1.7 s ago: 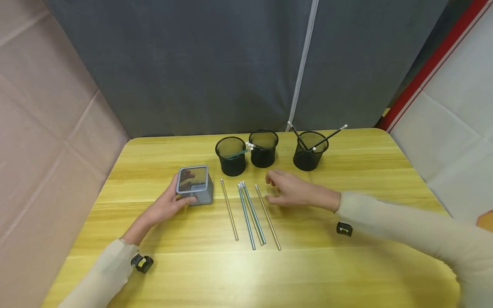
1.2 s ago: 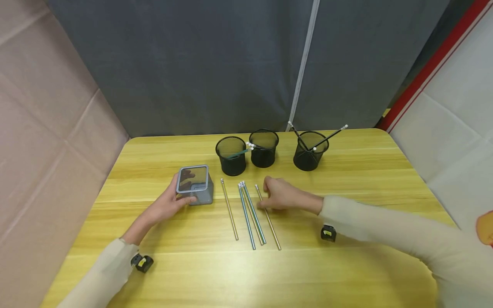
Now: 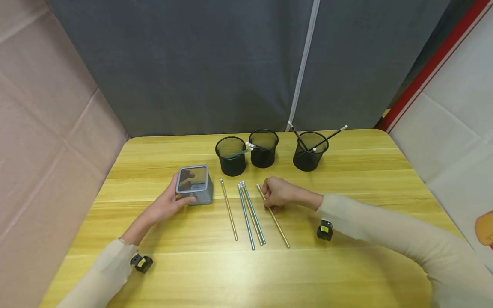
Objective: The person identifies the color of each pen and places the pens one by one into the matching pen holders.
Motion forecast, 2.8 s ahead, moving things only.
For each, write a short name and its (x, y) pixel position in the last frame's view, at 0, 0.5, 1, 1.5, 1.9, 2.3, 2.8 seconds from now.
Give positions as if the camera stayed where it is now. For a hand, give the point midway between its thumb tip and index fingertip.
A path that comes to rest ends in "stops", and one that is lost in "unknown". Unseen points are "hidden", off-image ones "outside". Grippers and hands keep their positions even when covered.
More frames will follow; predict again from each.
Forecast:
yellow pencil: (273, 216) (276, 216) (275, 209) (267, 203) (261, 196) (253, 182) (243, 160)
right hand: (265, 202) (267, 201) (269, 194) (264, 188) (259, 183) (255, 171) (246, 151)

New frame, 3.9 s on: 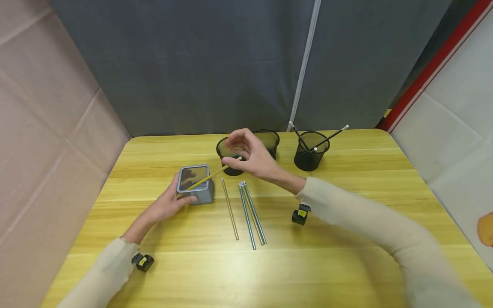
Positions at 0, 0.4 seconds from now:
right hand: (226, 150) (240, 147)

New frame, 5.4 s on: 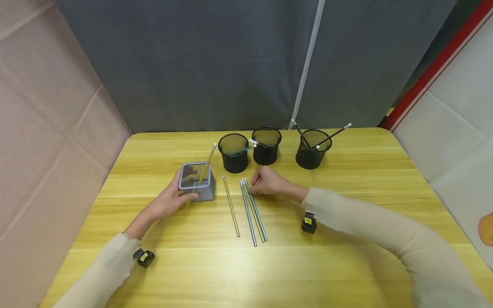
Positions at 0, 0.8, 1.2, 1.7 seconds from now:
blue pencil: (257, 210) (264, 210) (265, 210) (254, 192)
right hand: (251, 190) (254, 191) (250, 194) (243, 175)

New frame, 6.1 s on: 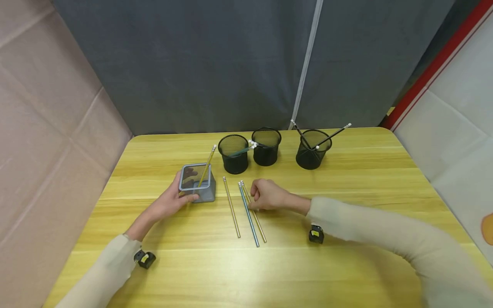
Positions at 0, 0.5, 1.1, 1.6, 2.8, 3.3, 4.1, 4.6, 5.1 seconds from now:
yellow pencil: (254, 212) (257, 212) (260, 212) (265, 210) (271, 208) (260, 203) (247, 196) (239, 192) (234, 189)
right hand: (251, 203) (254, 203) (257, 205) (262, 205) (264, 203) (255, 198) (243, 192) (236, 189) (230, 187)

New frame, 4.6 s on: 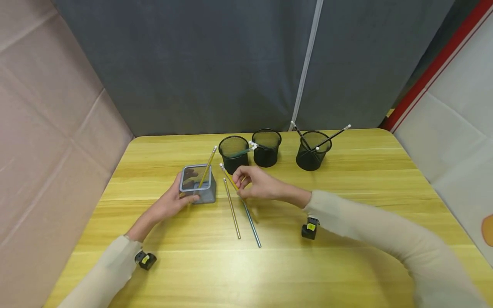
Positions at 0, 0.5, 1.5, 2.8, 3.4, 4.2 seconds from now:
yellow pencil: (240, 193) (234, 190) (216, 165) (202, 161) (201, 181) (202, 184)
right hand: (236, 190) (231, 188) (213, 165) (200, 161) (205, 153) (231, 163)

